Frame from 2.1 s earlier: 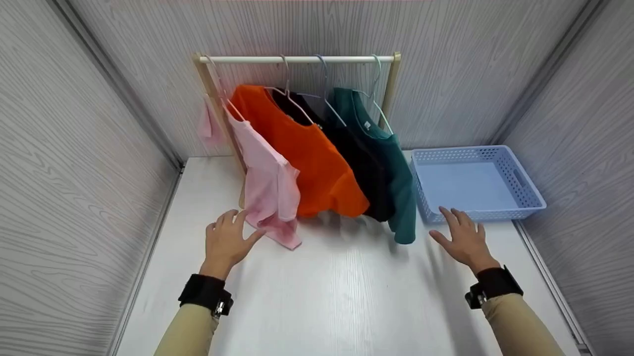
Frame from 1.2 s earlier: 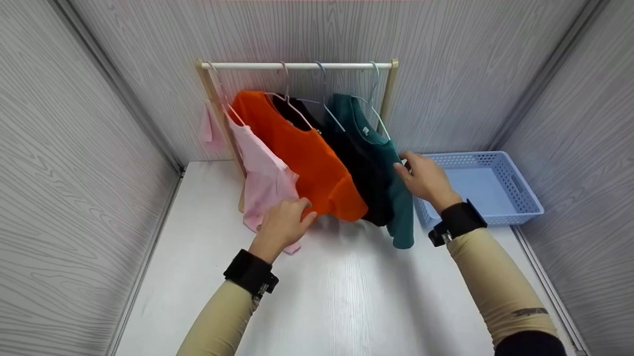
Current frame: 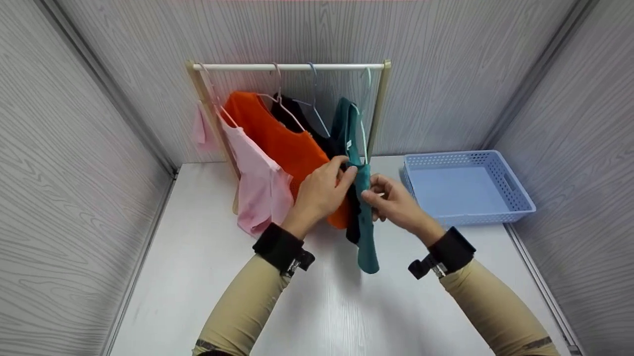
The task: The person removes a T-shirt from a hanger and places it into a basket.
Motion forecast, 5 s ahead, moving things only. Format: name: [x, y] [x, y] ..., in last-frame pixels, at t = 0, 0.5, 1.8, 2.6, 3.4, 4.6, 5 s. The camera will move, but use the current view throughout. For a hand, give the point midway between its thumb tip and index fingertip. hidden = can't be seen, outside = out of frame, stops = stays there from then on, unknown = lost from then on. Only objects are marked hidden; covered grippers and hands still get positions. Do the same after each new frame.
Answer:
teal T-shirt: [361, 178] [342, 204] [337, 226] [341, 227] [336, 252] [338, 273] [338, 273]
mint green hanger: [361, 117] [350, 149] [331, 176] [329, 177] [352, 177] [371, 151] [363, 122]
left hand: [347, 160] [333, 184] [320, 179] [314, 183] [342, 181] [372, 128] [362, 100]
right hand: [359, 188] [360, 191] [392, 183] [404, 193] [367, 214] [413, 243] [412, 249]

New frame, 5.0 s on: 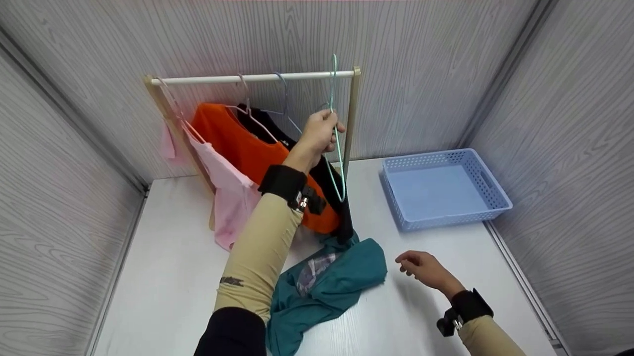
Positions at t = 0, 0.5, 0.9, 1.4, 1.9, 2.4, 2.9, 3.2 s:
teal T-shirt: [325, 287] [325, 287] [325, 287] [309, 294] [322, 295] [346, 286] [383, 240] [406, 192]
mint green hanger: [336, 132] [333, 141] [324, 126] stops
left hand: [334, 109] [329, 128] [304, 161] [289, 234] [280, 244] stops
right hand: [394, 256] [381, 259] [359, 258] [313, 279] [343, 282] [373, 256] [407, 198] [434, 152]

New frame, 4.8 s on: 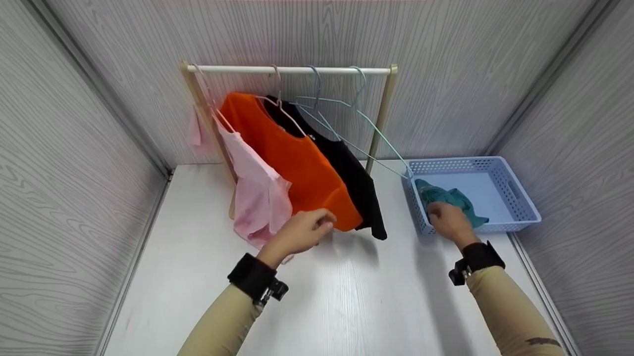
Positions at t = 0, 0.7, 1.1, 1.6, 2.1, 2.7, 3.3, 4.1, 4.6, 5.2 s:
black T-shirt: [346, 170] [344, 161] [334, 171] [327, 183] [317, 190] [295, 194] [299, 214] [337, 244] [341, 249] [341, 248]
blue hanger: [316, 110] [316, 110] [310, 112] [306, 114] [299, 103] [298, 125] [337, 186] [354, 199] [343, 209] [324, 212]
left hand: [331, 220] [360, 158] [335, 157] [316, 146] [302, 141] [273, 165] [290, 202] [312, 212] [334, 208] [313, 213]
right hand: [424, 207] [405, 237] [398, 241] [397, 242] [397, 239] [397, 240] [394, 207] [395, 208] [390, 212] [416, 208]

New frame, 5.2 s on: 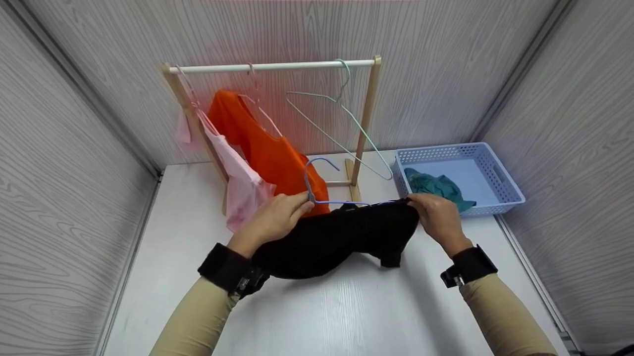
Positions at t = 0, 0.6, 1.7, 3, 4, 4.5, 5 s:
black T-shirt: [335, 237] [331, 240] [325, 263] [327, 279] stops
blue hanger: [317, 203] [315, 199] [346, 189] [333, 207] [328, 132] [331, 132] [323, 128]
left hand: [306, 204] [304, 201] [341, 190] [336, 185] [326, 102] [330, 112] [311, 147]
right hand: [405, 194] [395, 195] [322, 251] [357, 253] [382, 257] [382, 258] [359, 256]

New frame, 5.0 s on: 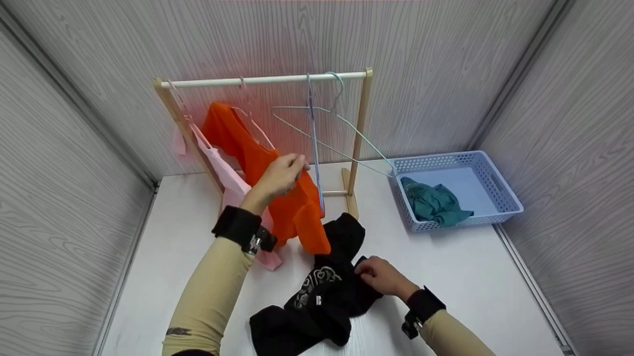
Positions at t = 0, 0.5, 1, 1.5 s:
black T-shirt: [320, 291] [321, 293] [346, 282] [352, 279]
left hand: [303, 159] [291, 226] [288, 244] [292, 251]
right hand: [355, 269] [320, 284] [364, 254] [348, 271]

